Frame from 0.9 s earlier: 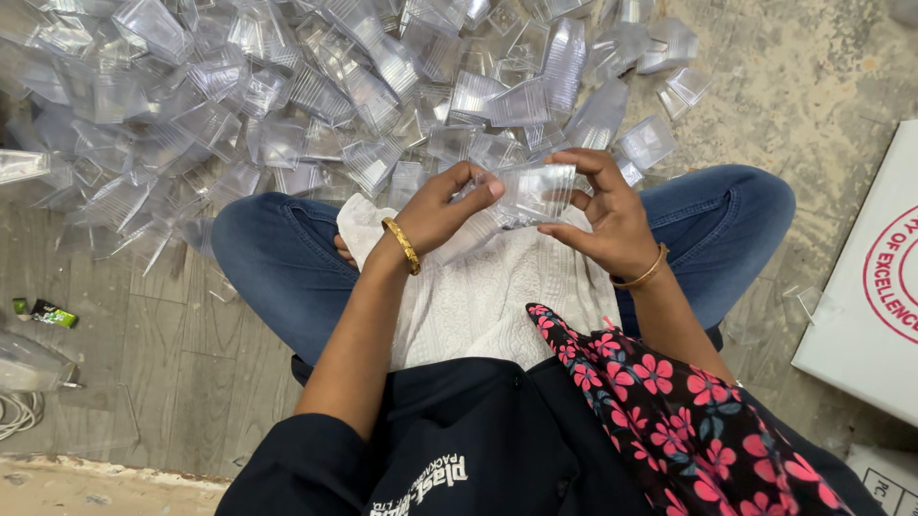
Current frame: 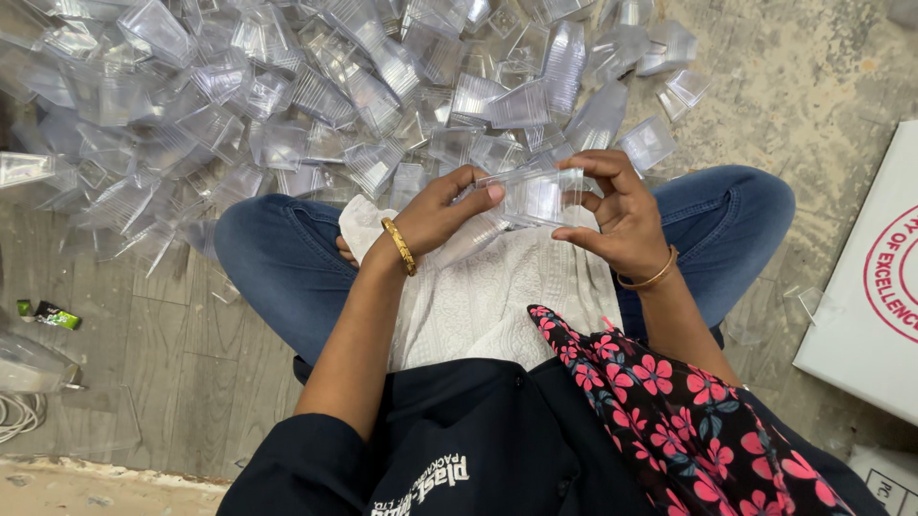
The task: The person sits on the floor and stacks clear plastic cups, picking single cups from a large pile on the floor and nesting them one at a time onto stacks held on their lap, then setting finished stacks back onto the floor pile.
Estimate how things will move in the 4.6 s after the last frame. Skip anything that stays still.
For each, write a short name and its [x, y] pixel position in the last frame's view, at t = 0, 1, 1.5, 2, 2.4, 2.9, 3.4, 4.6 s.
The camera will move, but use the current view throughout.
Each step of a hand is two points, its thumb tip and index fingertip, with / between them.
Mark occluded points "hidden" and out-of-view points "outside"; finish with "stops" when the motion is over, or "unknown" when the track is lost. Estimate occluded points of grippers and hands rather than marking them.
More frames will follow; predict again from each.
long stack of clear plastic cups: [470, 229] [472, 226] [478, 223] [486, 218] [467, 216] [479, 230] [462, 201] [481, 209]
clear plastic cup: [544, 196] [594, 191] hidden hidden hidden hidden hidden hidden
clear plastic cup: hidden hidden hidden hidden [614, 146] [524, 199] hidden hidden
left hand: [498, 193]/[495, 199] [493, 188]/[495, 195] [502, 183]/[506, 188] [500, 185]/[501, 196] [482, 181]/[479, 193] [506, 199]/[496, 212] [458, 158]/[477, 151] [479, 165]/[496, 151]
right hand: [555, 237]/[572, 163] [614, 229]/[650, 160] [786, 346]/[839, 322] [557, 183]/[576, 121] [595, 172]/[616, 120] [555, 226]/[545, 161] [555, 118]/[561, 100] [578, 148]/[572, 137]

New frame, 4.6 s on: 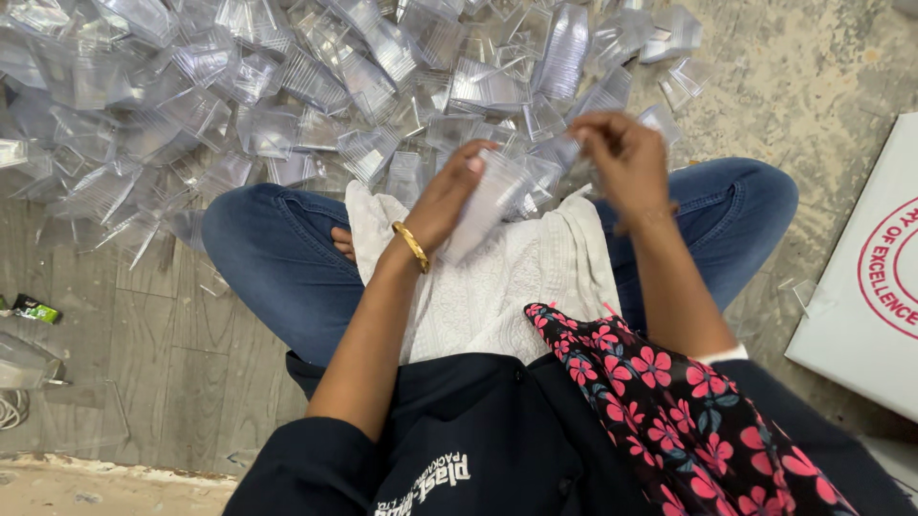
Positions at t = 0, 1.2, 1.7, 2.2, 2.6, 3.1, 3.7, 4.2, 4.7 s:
long stack of clear plastic cups: [480, 205] [508, 210] [489, 192] [473, 203] [476, 196] [481, 175] [484, 172] [485, 172] [492, 171]
slim stack of clear plastic cups: [601, 100] [561, 162] hidden hidden hidden hidden hidden hidden hidden
left hand: [480, 160]/[495, 145] [516, 173]/[522, 140] [453, 139]/[495, 119] [425, 142]/[494, 130] [426, 134]/[473, 124] [481, 177]/[439, 101] [479, 172]/[436, 95] [482, 172]/[440, 93] [489, 176]/[446, 92]
right hand: [578, 142]/[572, 132] [575, 145]/[565, 141] [562, 167]/[553, 121] [570, 167]/[539, 114] [534, 203]/[530, 132] [501, 246]/[528, 181] [511, 252]/[525, 178] [514, 252]/[523, 180] [517, 250]/[528, 170]

